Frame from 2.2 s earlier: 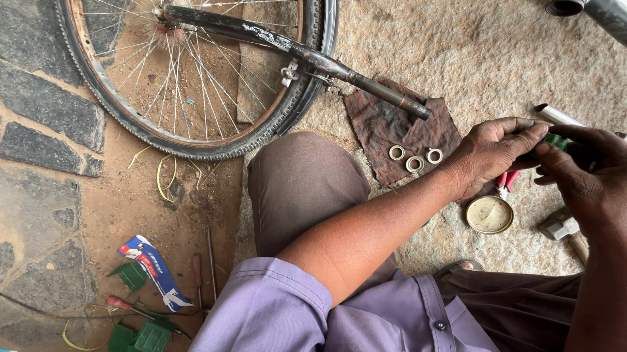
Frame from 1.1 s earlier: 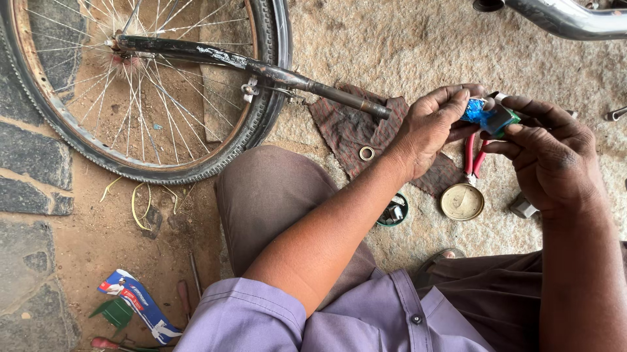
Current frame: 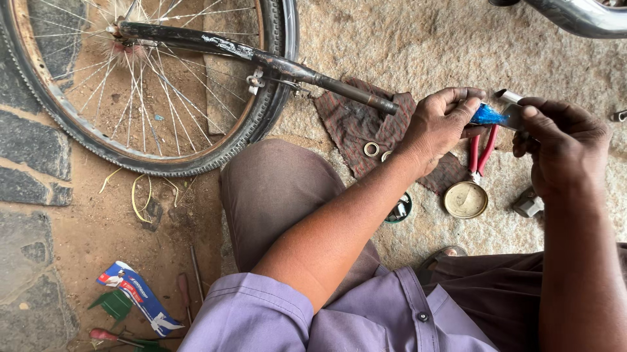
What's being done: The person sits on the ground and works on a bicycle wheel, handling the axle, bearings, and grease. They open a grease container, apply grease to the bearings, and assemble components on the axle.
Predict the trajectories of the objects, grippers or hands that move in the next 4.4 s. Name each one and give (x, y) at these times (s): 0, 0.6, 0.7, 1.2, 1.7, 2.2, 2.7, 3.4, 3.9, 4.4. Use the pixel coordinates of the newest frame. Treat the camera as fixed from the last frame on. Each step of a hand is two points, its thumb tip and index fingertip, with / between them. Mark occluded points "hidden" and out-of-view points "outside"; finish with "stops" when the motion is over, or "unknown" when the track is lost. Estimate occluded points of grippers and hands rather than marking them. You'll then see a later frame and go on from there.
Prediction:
small blue plastic packet: (487, 115) (476, 115) (474, 112) (478, 107) (499, 112) (496, 110) (490, 111) (483, 120) (481, 126) (481, 128)
left hand: (477, 101)/(484, 97) (487, 117)/(481, 103) (489, 110)/(480, 100) (459, 79)/(476, 90) (486, 109)/(497, 103) (480, 103)/(485, 105) (472, 99)/(478, 102) (476, 111)/(479, 110) (460, 141)/(474, 111) (464, 143)/(485, 115)
right hand: (525, 110)/(524, 103) (488, 131)/(495, 120) (469, 150)/(476, 143) (503, 121)/(492, 126) (509, 113)/(508, 115) (511, 114)/(512, 110) (495, 126)/(506, 111) (484, 129)/(490, 123) (486, 132)/(483, 127) (485, 130)/(477, 127)

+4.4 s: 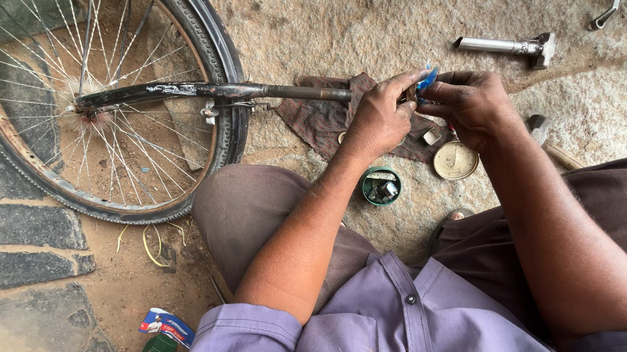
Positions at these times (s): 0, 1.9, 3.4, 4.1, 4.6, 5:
small blue plastic packet: (424, 84) (352, 173) (357, 165) stops
metal bearing race ring: (343, 138) (343, 138) (379, 96) (394, 93) stops
bunch of small steel ball bearings: hidden hidden (453, 96) (417, 93) (409, 90) (408, 88)
left hand: (416, 105)/(425, 70) (337, 180)/(346, 165) (392, 113)/(387, 75) (399, 111)/(399, 73) (403, 110)/(401, 77) (404, 107)/(400, 74)
right hand: (431, 84)/(427, 82) (538, 40)/(541, 41) (452, 79)/(441, 72) (424, 92)/(413, 85) (417, 87)/(412, 79) (415, 83)/(412, 76)

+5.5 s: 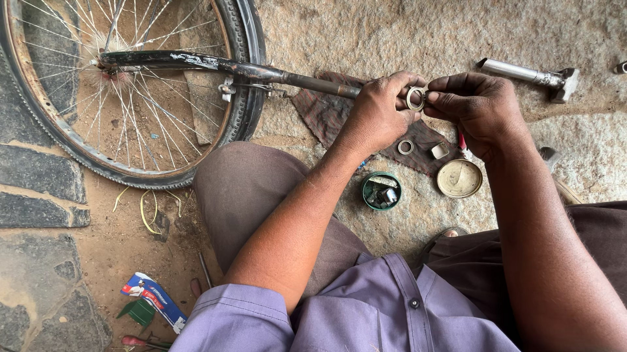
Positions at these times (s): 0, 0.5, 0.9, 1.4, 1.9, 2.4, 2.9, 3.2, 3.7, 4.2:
bunch of small steel ball bearings: (428, 96) (428, 94) hidden hidden hidden hidden (442, 95) (431, 97) hidden hidden
right hand: (436, 94)/(435, 86) (436, 93)/(435, 83) (430, 94)/(435, 84) (436, 89)/(435, 80) (433, 93)/(437, 80) (438, 86)/(437, 81) (450, 94)/(437, 80) (441, 93)/(436, 83) (436, 92)/(437, 83) (435, 95)/(439, 83)

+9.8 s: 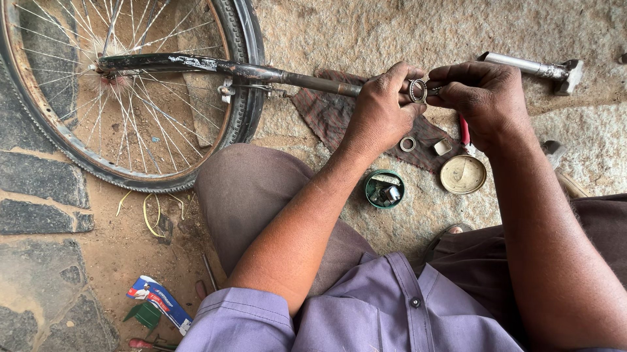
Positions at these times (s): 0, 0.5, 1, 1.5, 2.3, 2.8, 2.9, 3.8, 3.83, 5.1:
right hand: (441, 89)/(435, 75) (432, 91)/(434, 77) (436, 88)/(438, 77) (445, 81)/(445, 75) (437, 87)/(440, 75) (441, 83)/(444, 74) (450, 77)/(450, 71) (442, 92)/(436, 82) (441, 92)/(435, 82) (442, 83)/(442, 76)

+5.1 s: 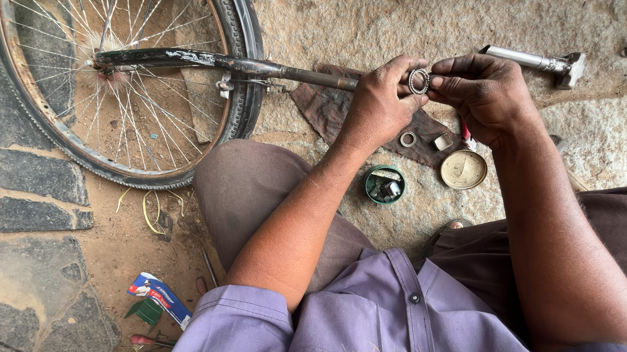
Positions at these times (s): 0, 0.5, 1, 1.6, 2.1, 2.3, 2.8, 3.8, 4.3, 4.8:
metal bearing race ring: (418, 81) (420, 79) (425, 79) (427, 80) (417, 72) (412, 81) (410, 79) (406, 94) (414, 96) (413, 97)
bunch of small steel ball bearings: hidden hidden hidden hidden (459, 86) (462, 88) (466, 93) (455, 94) (442, 95) (429, 95)
left hand: (428, 99)/(424, 64) (429, 100)/(426, 60) (431, 101)/(435, 56) (433, 102)/(439, 54) (432, 82)/(420, 50) (423, 74)/(417, 63) (408, 64)/(417, 58) (418, 73)/(413, 74) (417, 115)/(420, 78) (415, 115)/(422, 79)
right hand: (441, 78)/(440, 70) (446, 77)/(441, 68) (453, 74)/(447, 67) (449, 78)/(447, 68) (465, 66)/(458, 63) (466, 66)/(458, 63) (471, 67)/(463, 68) (461, 96)/(451, 81) (443, 93)/(440, 81) (436, 95)/(433, 83)

